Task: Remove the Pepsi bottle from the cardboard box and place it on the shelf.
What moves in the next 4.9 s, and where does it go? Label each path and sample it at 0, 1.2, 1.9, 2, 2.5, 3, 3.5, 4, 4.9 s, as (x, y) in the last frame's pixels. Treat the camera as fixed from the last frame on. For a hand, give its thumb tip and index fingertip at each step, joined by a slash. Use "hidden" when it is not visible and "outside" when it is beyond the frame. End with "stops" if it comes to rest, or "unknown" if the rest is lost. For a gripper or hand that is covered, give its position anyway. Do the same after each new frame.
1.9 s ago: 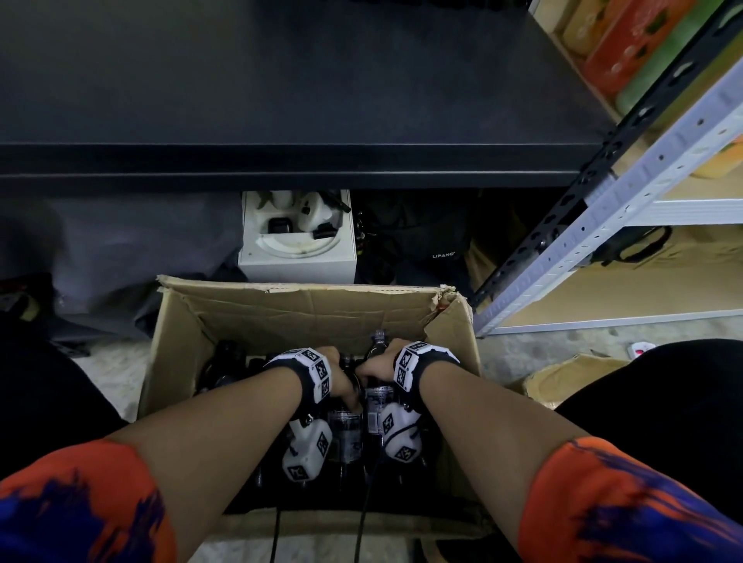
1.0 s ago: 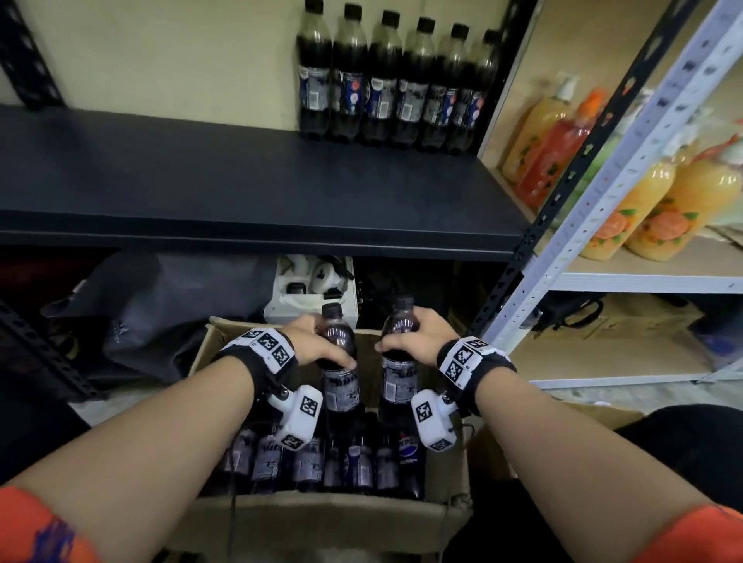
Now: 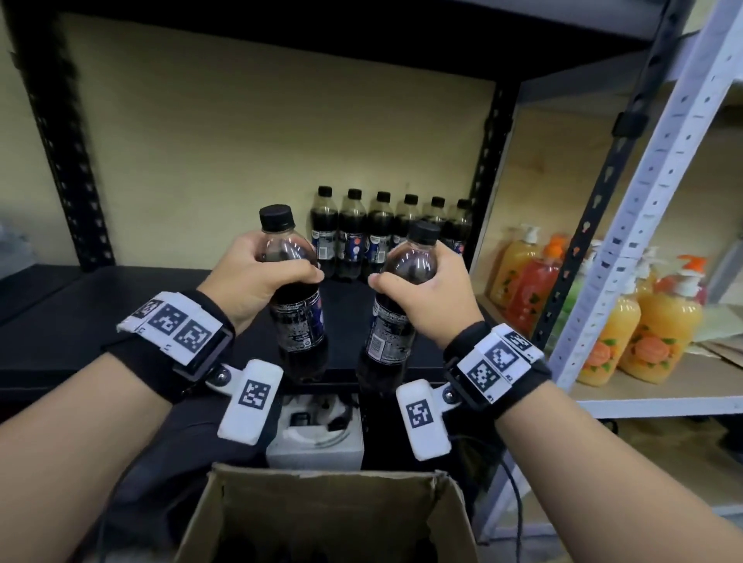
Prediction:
Pepsi bottle with black cap: (295, 302) (267, 286) (270, 285) (270, 283) (266, 262) (264, 241) (260, 233) (260, 227) (264, 227)
Pepsi bottle with black cap: (397, 313) (323, 284) (315, 285) (312, 282) (302, 262) (296, 242) (289, 235) stops
left hand: (322, 277)/(312, 252) (294, 265)/(281, 249) (288, 274)/(264, 229) (289, 272)/(264, 228) (280, 253)/(261, 218) (277, 235)/(258, 204) (270, 228)/(251, 198) (272, 225)/(251, 195) (267, 219)/(248, 197)
right hand: (372, 278)/(393, 261) (295, 253)/(314, 245) (306, 269)/(330, 227) (302, 267)/(326, 228) (291, 249)/(314, 218) (286, 231)/(306, 203) (282, 228)/(297, 201) (278, 226)/(295, 195) (282, 227)/(300, 205)

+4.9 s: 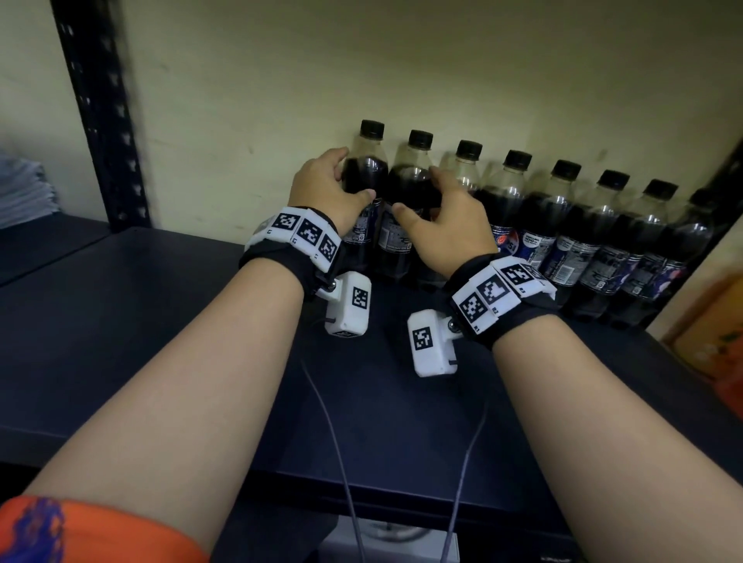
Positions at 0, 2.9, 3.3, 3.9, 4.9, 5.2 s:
Pepsi bottle with black cap: (362, 200) hidden hidden hidden (373, 166) (373, 166)
Pepsi bottle with black cap: (403, 210) hidden hidden hidden (416, 198) (416, 198)
left hand: (371, 188)/(344, 147) outside outside outside outside outside

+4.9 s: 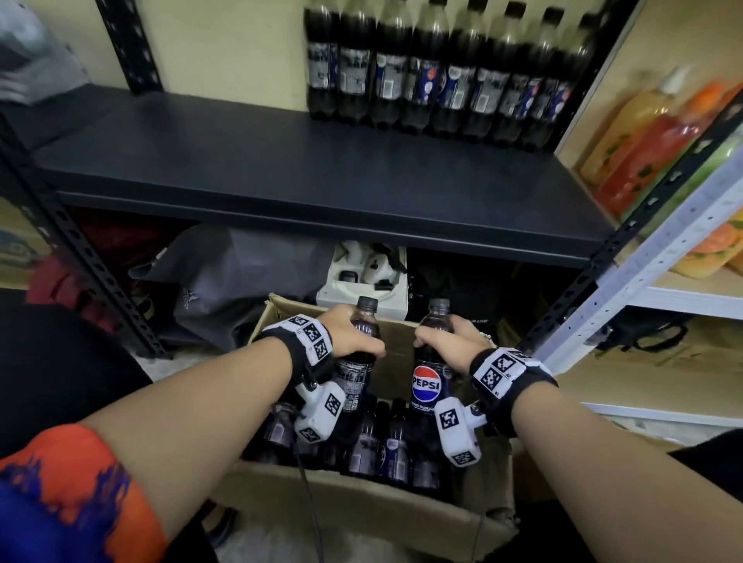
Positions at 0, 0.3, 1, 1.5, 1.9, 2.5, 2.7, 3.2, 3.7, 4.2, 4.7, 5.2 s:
Pepsi bottle with black cap: (354, 369) (339, 325) (332, 90) (331, 76) (342, 85) (339, 78) (338, 82) (314, 72) (275, 53) (257, 41) (238, 33) (234, 28)
Pepsi bottle with black cap: (431, 371) (443, 336) (464, 110) (436, 115) (419, 113) (418, 110) (415, 110) (368, 97) (326, 76) (303, 60) (286, 51) (282, 45)
left hand: (387, 352)/(373, 337) (379, 304)/(361, 285) (380, 61)/(357, 42) (357, 57)/(340, 29) (375, 68)/(356, 38) (369, 54)/(341, 13) (370, 69)/(339, 22) (344, 58)/(319, 21) (304, 41)/(276, 8) (278, 26)/outside (259, 23)/outside (253, 17)/outside
right hand: (412, 339)/(420, 335) (414, 283)/(431, 281) (443, 14)/(456, 37) (411, 54)/(428, 59) (396, 59)/(412, 59) (402, 71)/(436, 44) (402, 72)/(430, 40) (348, 60)/(380, 36) (306, 40)/(335, 18) (281, 25)/(310, 4) (263, 21)/outside (260, 22)/outside

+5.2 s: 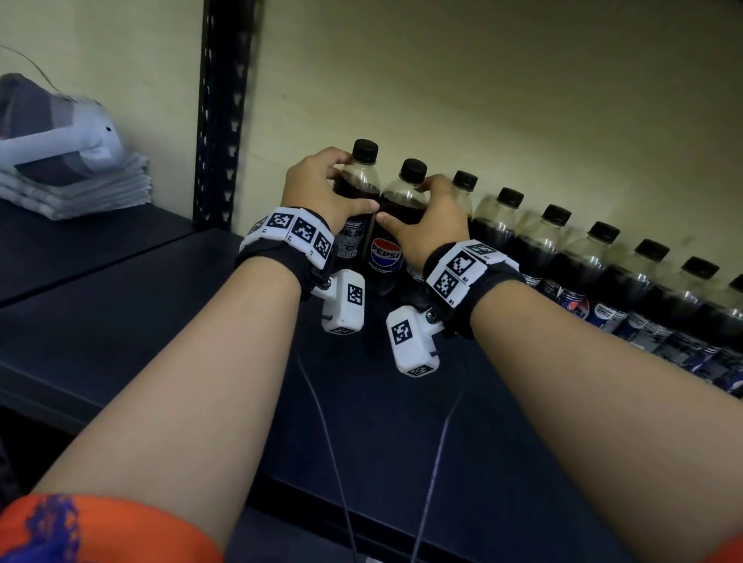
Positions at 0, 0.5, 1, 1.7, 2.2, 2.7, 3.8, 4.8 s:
Pepsi bottle with black cap: (353, 216) (363, 196) (364, 192) (355, 217) stops
left hand: (374, 202)/(353, 165) (384, 194)/(360, 155) (370, 198)/(350, 155) (416, 195)/(391, 180) (510, 323)/(463, 258) outside outside outside
right hand: (381, 211)/(418, 189) (387, 208)/(418, 155) (388, 207)/(419, 153) (455, 213)/(492, 183) (572, 365)/(589, 318) outside outside outside

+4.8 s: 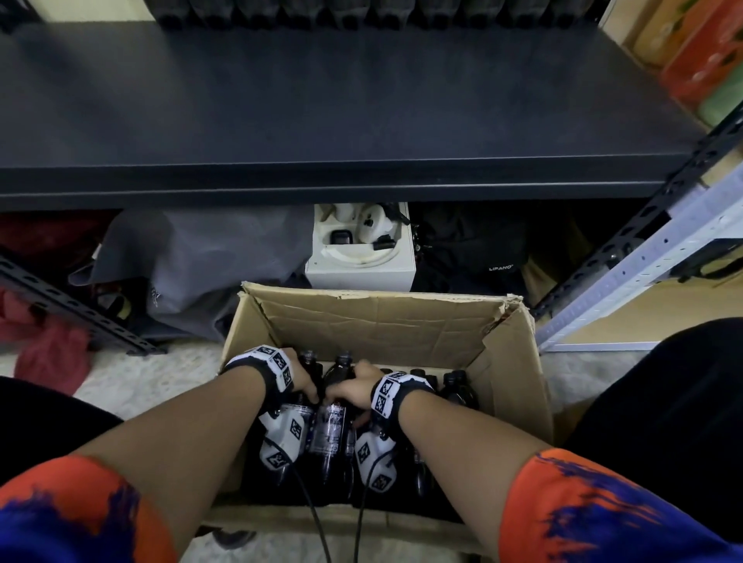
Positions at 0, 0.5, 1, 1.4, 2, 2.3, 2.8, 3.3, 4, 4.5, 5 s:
Pepsi bottle with black cap: (296, 416) (304, 419) (315, 374) (314, 327) outside outside outside outside outside outside outside
Pepsi bottle with black cap: (332, 420) (356, 395) (408, 364) (466, 307) outside outside outside outside outside outside outside
left hand: (321, 402)/(294, 378) (324, 395)/(290, 362) (343, 331)/(334, 329) (378, 261)/(350, 246) outside outside outside outside outside outside outside
right hand: (325, 401)/(350, 381) (347, 380)/(347, 363) (383, 332)/(386, 302) (413, 244)/(414, 219) outside outside outside outside outside outside outside

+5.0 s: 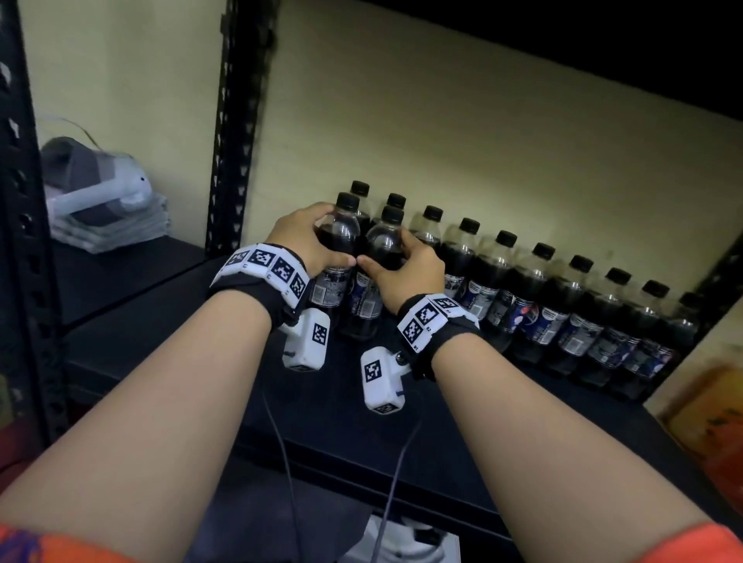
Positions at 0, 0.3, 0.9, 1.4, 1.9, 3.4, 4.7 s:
Pepsi bottle with black cap: (333, 262) (312, 246) (269, 221) (274, 212) (286, 202) (276, 224) (276, 224)
Pepsi bottle with black cap: (374, 276) (351, 262) (307, 232) (308, 227) (314, 227) (310, 234) (310, 234)
left hand: (354, 260)/(338, 215) (327, 243)/(309, 195) (275, 217)/(255, 171) (280, 216)/(261, 173) (291, 208)/(273, 169) (401, 329)/(367, 303) outside
right hand: (360, 253)/(396, 228) (333, 240)/(373, 217) (281, 215)/(321, 189) (288, 217)/(320, 179) (294, 214)/(320, 179) (449, 331)/(470, 294) outside

